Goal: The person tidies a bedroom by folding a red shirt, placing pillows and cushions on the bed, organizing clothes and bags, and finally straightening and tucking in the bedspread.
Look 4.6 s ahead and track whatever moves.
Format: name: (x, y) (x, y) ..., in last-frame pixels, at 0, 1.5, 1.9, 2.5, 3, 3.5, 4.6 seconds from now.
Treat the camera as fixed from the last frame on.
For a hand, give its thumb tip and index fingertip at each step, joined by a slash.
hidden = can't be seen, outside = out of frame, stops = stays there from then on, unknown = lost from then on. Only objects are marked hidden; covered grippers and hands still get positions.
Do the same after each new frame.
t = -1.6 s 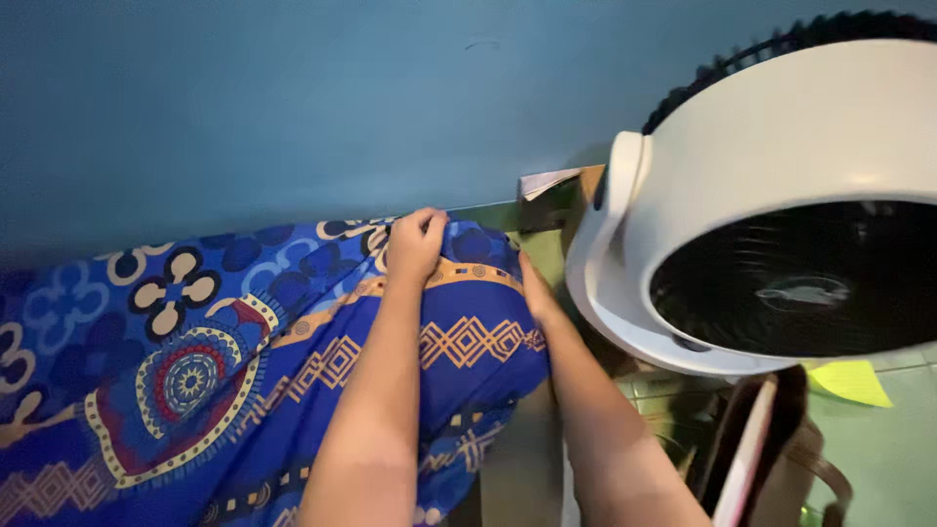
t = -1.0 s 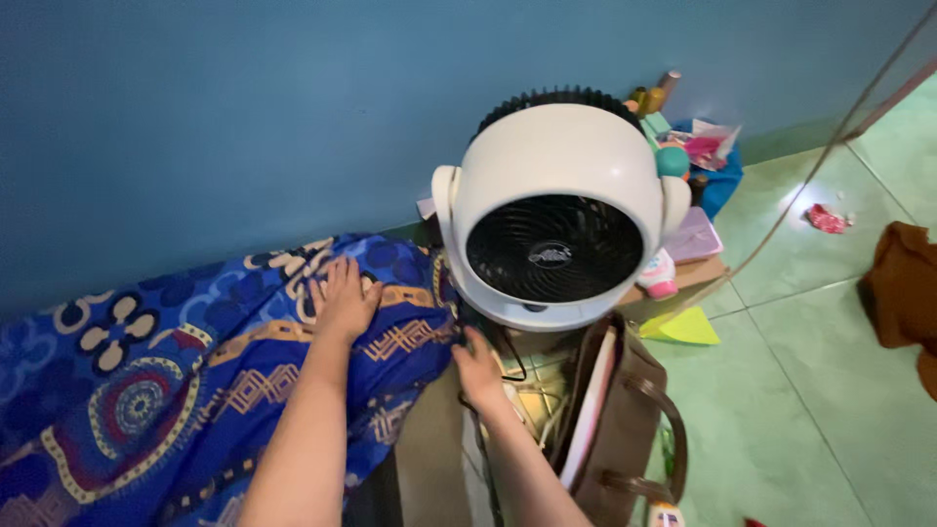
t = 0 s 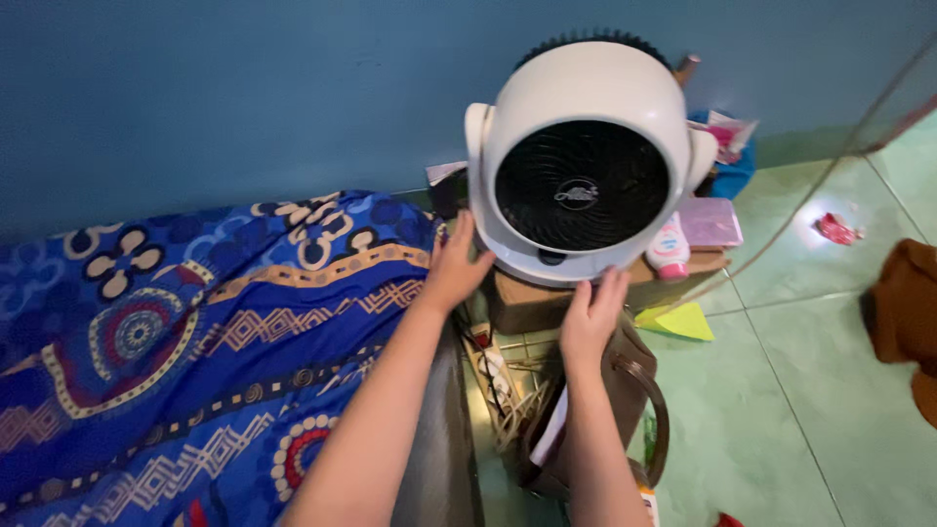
white and black table fan: (581, 165) (533, 200) stops
cream power strip with cables: (493, 375) (481, 367) (508, 370) (524, 353) (531, 356) (573, 361) (570, 364)
brown handbag: (608, 410) (608, 410) (601, 393) (608, 387) (608, 387) (674, 380) (740, 394)
left hand: (493, 256)/(465, 209) (415, 371)/(396, 330) (412, 366)/(394, 326) (409, 361)/(391, 321) (407, 360)/(389, 320) (401, 361)/(383, 320) (400, 358)/(379, 317)
right hand: (587, 283)/(614, 265) (489, 384)/(465, 360) (494, 418)/(493, 386) (459, 381)/(461, 369) (467, 362)/(473, 354) (507, 362)/(516, 360) (457, 350)/(463, 349)

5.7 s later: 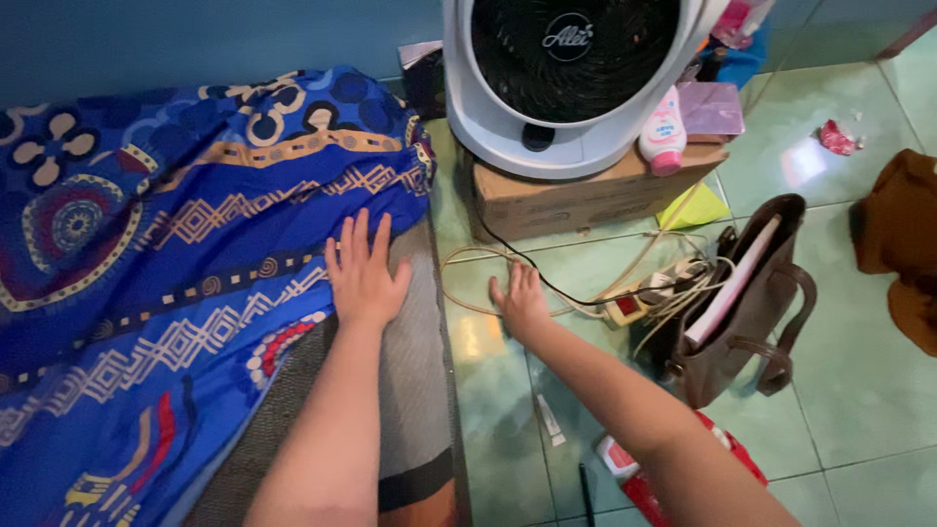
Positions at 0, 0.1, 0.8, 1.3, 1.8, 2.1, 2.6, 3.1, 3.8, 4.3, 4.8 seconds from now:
blue patterned bedspread: (183, 263) (183, 263) (142, 306) (152, 331) (172, 321) (168, 324) (150, 341) (170, 321) (167, 273) (184, 251) (205, 237)
cream power strip with cables: (656, 293) (654, 296) (669, 285) (675, 277) stops
left hand: (406, 261)/(385, 215) (405, 262)/(384, 215) (359, 289)/(338, 282) (450, 314)/(442, 312) (430, 311)/(414, 297) (423, 367)/(401, 344) (436, 389)/(421, 381) (412, 348)/(406, 334) (344, 157)/(301, 109) (284, 87)/(258, 68) (258, 66)/(256, 67)
right hand: (507, 303)/(495, 276) (507, 305)/(498, 270) (510, 310)/(511, 308) (441, 264)/(435, 283) (466, 276)/(477, 284) (486, 274)/(478, 300) (466, 327)/(455, 323) (487, 326)/(503, 334) (394, 127)/(418, 105) (403, 90)/(426, 84) (411, 94)/(419, 95)

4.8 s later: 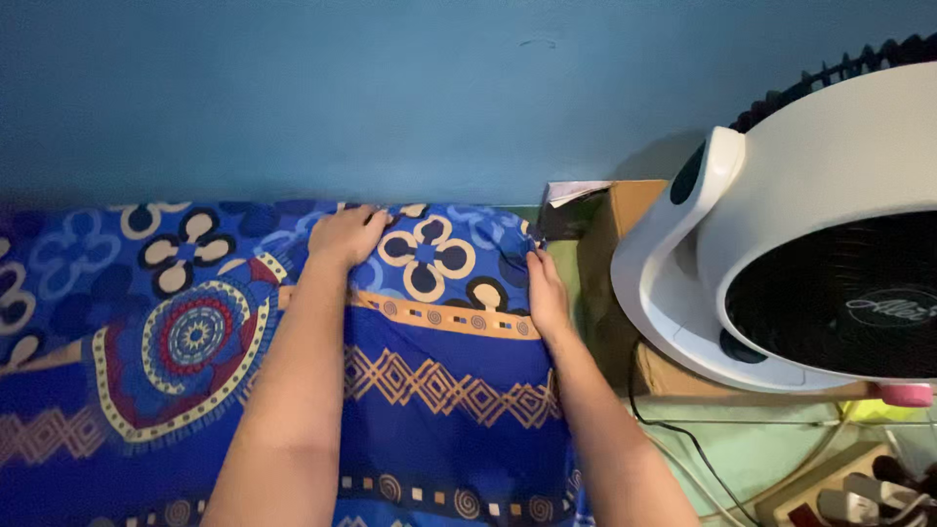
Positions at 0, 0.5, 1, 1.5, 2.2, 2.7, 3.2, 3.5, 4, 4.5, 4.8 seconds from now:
blue patterned bedspread: (286, 373) (341, 372) (346, 372) (292, 376) (300, 371) (296, 373) (298, 371) (286, 382) (271, 445) (237, 516) outside
left hand: (383, 213)/(376, 207) (368, 214)/(358, 209) (360, 209)/(353, 209) (516, 276)/(511, 242) (502, 255)/(493, 227) (497, 255)/(487, 228) (495, 255)/(484, 228) (496, 247)/(482, 220) (487, 420)/(456, 367) outside/(498, 519) outside
right hand: (534, 255)/(536, 249) (546, 253)/(531, 255) (554, 261)/(544, 273) (546, 277)/(545, 291) (555, 285)/(530, 291) (548, 314)/(530, 327) (542, 290)/(516, 299) (548, 314)/(518, 317) (554, 420)/(535, 399) (565, 502)/(578, 460) outside/(557, 499)

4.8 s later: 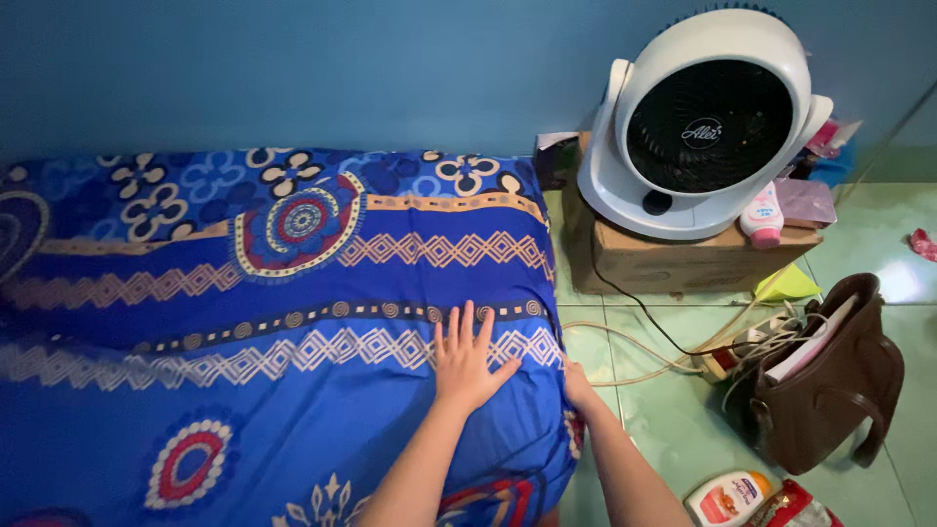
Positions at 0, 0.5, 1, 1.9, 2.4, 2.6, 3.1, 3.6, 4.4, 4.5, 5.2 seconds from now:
blue patterned bedspread: (293, 337) (218, 391) (199, 396) (184, 328) (233, 270) (249, 261) (186, 265) (173, 271) (176, 256) (175, 264) (166, 266)
left hand: (518, 362)/(489, 311) (439, 393)/(413, 349) (436, 407)/(407, 361) (256, 276)/(243, 259) (243, 200)/(223, 177) (239, 177)/(219, 157) (190, 182)/(176, 166) (181, 183)/(177, 174) (171, 142)/(169, 157) (146, 179)/(139, 179) (141, 175)/(138, 173)
right hand: (547, 358)/(544, 348) (513, 368)/(543, 338) (504, 368)/(539, 334) (336, 237)/(353, 214) (324, 239)/(335, 200) (323, 239)/(332, 199) (241, 188)/(255, 166) (222, 187)/(237, 166) (211, 188)/(223, 162) stops

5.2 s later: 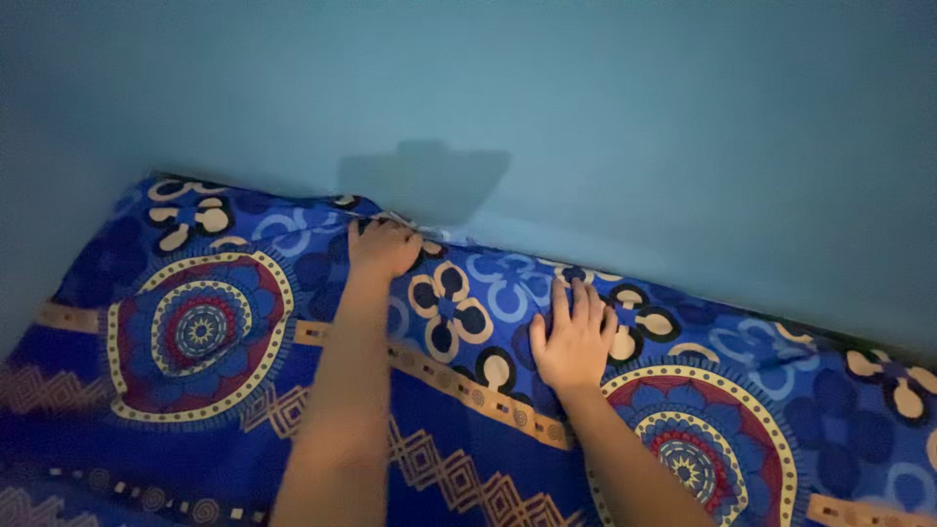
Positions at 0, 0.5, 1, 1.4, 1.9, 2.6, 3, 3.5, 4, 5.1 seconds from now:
blue patterned bedspread: (447, 395) (436, 390) (371, 407) (358, 435) (330, 437) (350, 402) (336, 390) (348, 412) (327, 413) (370, 417)
left hand: (416, 236)/(403, 222) (456, 281)/(434, 246) (424, 259)/(430, 239) (336, 316)/(306, 270) (328, 298)/(295, 254) (339, 286)/(304, 246) (334, 289)/(299, 248) (300, 304)/(280, 261) (165, 277)/(166, 248) (189, 236)/(183, 239)
right hand: (537, 316)/(560, 280) (518, 298)/(540, 269) (436, 297)/(448, 266) (479, 318)/(495, 269) (461, 342)/(482, 288) (438, 289)/(463, 257) (437, 283)/(458, 250) (416, 299)/(440, 271) (213, 307)/(256, 265) (295, 284)/(346, 268)

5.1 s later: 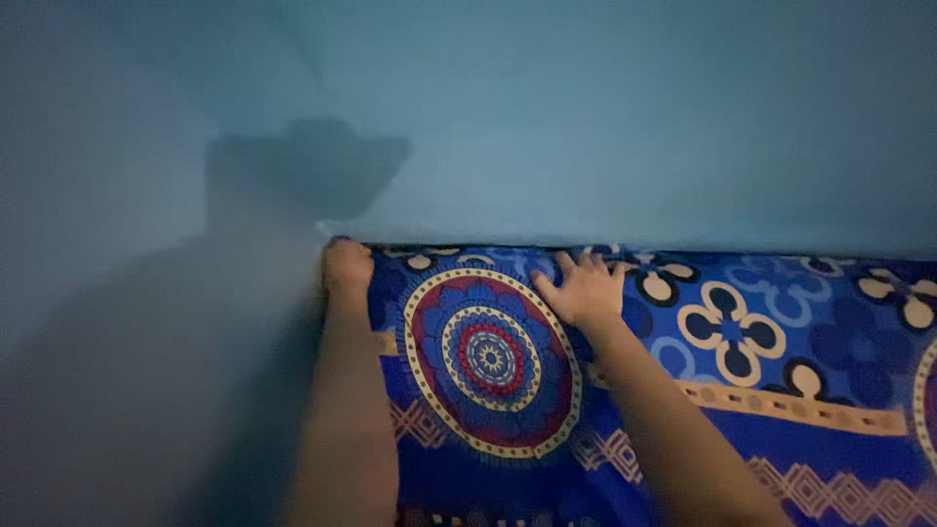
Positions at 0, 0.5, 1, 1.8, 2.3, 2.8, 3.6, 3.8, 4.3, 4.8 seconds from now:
blue patterned bedspread: (615, 388) (632, 405) (649, 401) (651, 398) (645, 400) (659, 384) (664, 433) (671, 461) (677, 478) (663, 487)
left hand: (366, 249)/(356, 253) (548, 287)/(525, 258) (526, 283)/(511, 257) (524, 285)/(513, 262) (510, 280)/(497, 266) (405, 240)/(389, 249) (334, 343)/(355, 343) (353, 383)/(342, 371) (358, 445)/(328, 415) (351, 462)/(338, 440)
right hand: (535, 276)/(562, 254) (551, 258)/(570, 251) (624, 267)/(641, 239) (637, 254)/(640, 234) (590, 262)/(600, 249) (562, 238)/(570, 219) (595, 304)/(615, 265) (625, 355)/(658, 310) (571, 424)/(605, 377) (489, 465)/(519, 413)

